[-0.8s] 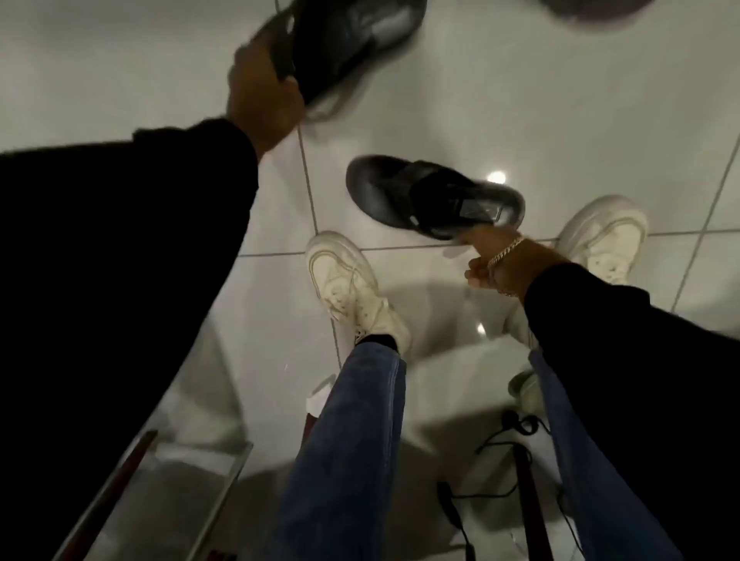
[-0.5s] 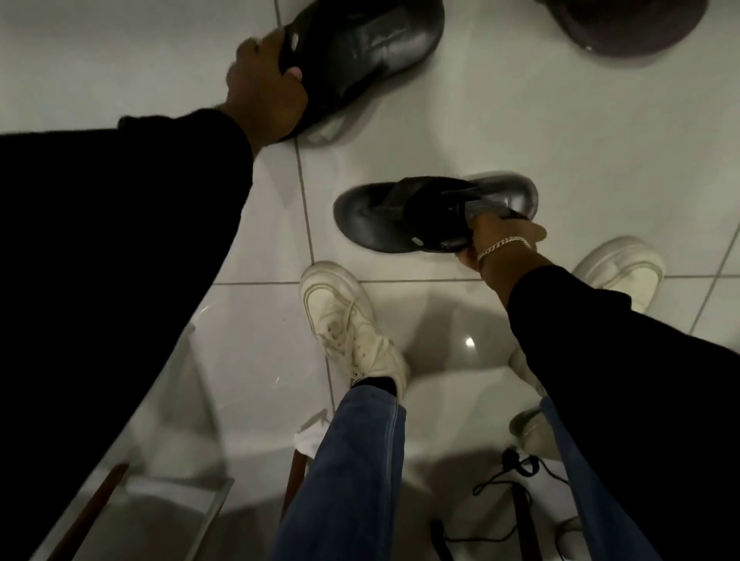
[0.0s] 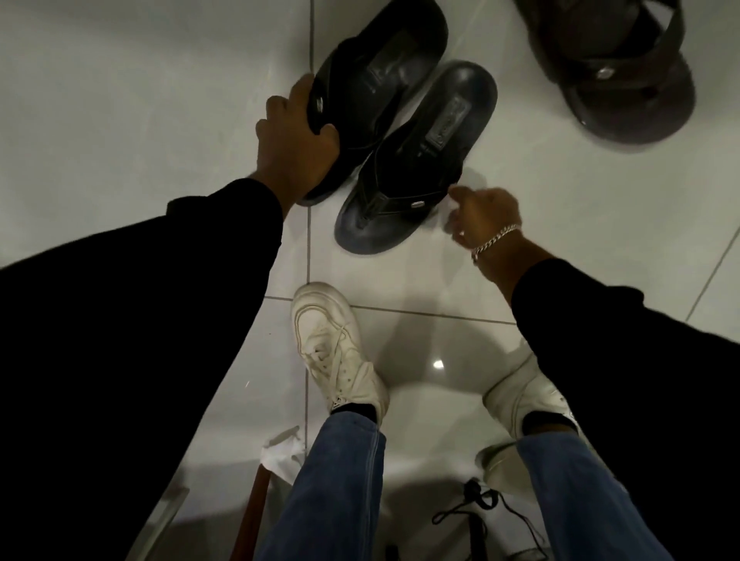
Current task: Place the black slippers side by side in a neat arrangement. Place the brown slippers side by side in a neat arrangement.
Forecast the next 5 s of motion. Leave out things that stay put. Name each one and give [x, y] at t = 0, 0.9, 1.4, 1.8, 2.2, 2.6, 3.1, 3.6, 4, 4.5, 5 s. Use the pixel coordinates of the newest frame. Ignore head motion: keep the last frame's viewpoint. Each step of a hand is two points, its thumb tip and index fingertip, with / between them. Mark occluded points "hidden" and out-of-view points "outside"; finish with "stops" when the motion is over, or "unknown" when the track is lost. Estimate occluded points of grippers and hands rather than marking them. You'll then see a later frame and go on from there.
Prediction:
black slipper: [368, 95] [277, 58] outside outside outside outside outside outside outside hidden hidden
black slipper: [416, 158] [359, 69] [270, 2] outside [271, 0] stops
brown slipper: [610, 56] [610, 56] [610, 56] [610, 56] [610, 56] [610, 56] [610, 56] [602, 31] outside outside outside
left hand: [330, 128]/[308, 80] [268, 123]/[221, 92] [197, 72]/[162, 25] [172, 71]/outside [172, 86]/[105, 22] [282, 140]/[264, 99] [601, 78]/[574, 50] [587, 32]/[546, 28] outside [703, 4]/outside outside
right hand: [448, 182]/[455, 199] [388, 114]/[379, 102] [318, 54]/[298, 46] [306, 50]/[284, 32] [328, 69]/[313, 56] [444, 83]/[426, 50] outside outside outside outside outside

